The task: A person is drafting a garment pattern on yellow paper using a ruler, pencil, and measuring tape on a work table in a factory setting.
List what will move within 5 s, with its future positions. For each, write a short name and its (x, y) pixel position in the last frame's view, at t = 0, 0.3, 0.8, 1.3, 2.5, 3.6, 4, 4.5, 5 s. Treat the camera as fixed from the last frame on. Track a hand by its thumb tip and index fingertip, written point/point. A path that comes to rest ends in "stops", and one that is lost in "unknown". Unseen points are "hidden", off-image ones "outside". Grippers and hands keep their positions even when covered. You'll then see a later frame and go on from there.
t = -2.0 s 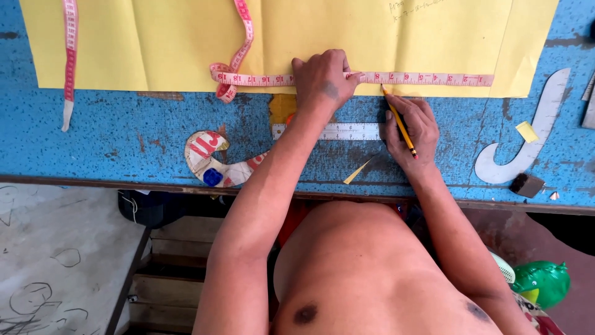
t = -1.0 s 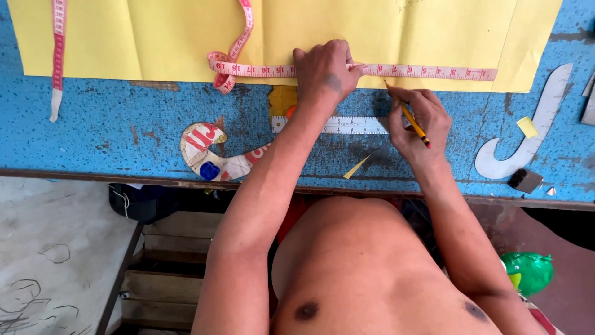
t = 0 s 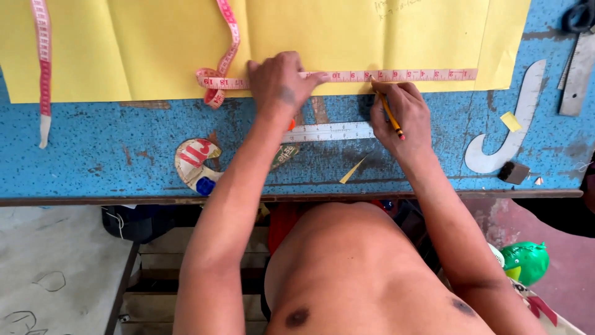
yellow pencil: (390, 114) (388, 113) (391, 112) (386, 113) (289, 125) (285, 124) (279, 127) (275, 127) (282, 125)
pink and white measuring tape: (240, 83) (264, 78) (256, 78) (254, 78) (254, 82) (250, 79) (252, 81) (256, 82) (258, 82)
left hand: (329, 76)/(301, 84) (252, 74)/(222, 86) (231, 79)/(207, 83) (223, 82)/(205, 83) (226, 82)/(201, 84) (213, 81)/(201, 80) (220, 82)/(202, 82) (229, 82)/(204, 84) (233, 83)/(205, 80)
right hand: (380, 99)/(374, 87) (380, 100)/(373, 86) (381, 98)/(376, 85) (376, 99)/(372, 88) (283, 110)/(281, 98) (276, 109)/(274, 97) (271, 112)/(268, 99) (267, 112)/(265, 97) (275, 112)/(274, 98)

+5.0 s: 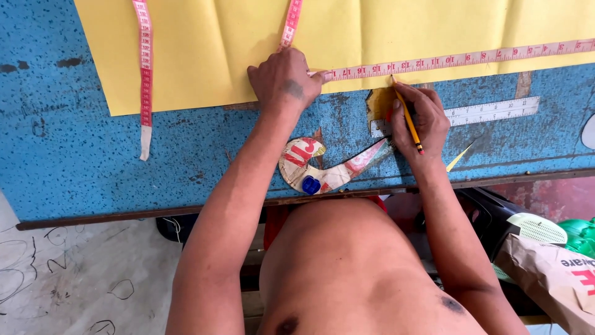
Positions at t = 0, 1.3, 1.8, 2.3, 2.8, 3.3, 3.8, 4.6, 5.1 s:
yellow pencil: (407, 114) (421, 103) (423, 85) (423, 85) (421, 83) (421, 92) (416, 83) (322, 101) (299, 102)
pink and white measuring tape: (361, 72) (362, 70) (366, 50) (352, 50) (350, 48) (356, 49) (348, 49) (360, 48) (357, 49)
left hand: (332, 75)/(300, 75) (333, 74)/(304, 76) (336, 53)/(306, 59) (270, 64)/(242, 66) (236, 68)/(227, 55) (239, 71)/(229, 55) (248, 67)/(242, 56) (248, 78)/(248, 59) (247, 79)/(246, 59)
right hand: (399, 101)/(397, 86) (412, 87)/(407, 69) (414, 64)/(407, 43) (414, 63)/(407, 43) (415, 61)/(409, 44) (409, 65)/(403, 45) (411, 63)/(406, 40) (311, 86)/(309, 71) (286, 88)/(281, 74)

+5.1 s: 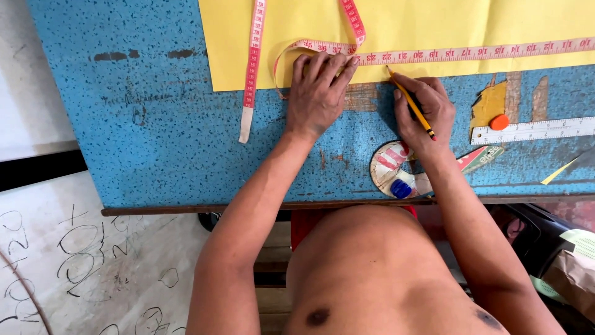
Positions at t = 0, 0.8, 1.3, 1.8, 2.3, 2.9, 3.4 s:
yellow pencil: (412, 105) (399, 102) (406, 99) (387, 103) (382, 101) (378, 100) (395, 101)
right hand: (400, 90)/(397, 76) (385, 89)/(380, 75) (389, 84)/(381, 72) (372, 89)/(365, 76) (369, 91)/(360, 79) (364, 88)/(356, 76) (380, 87)/(373, 76)

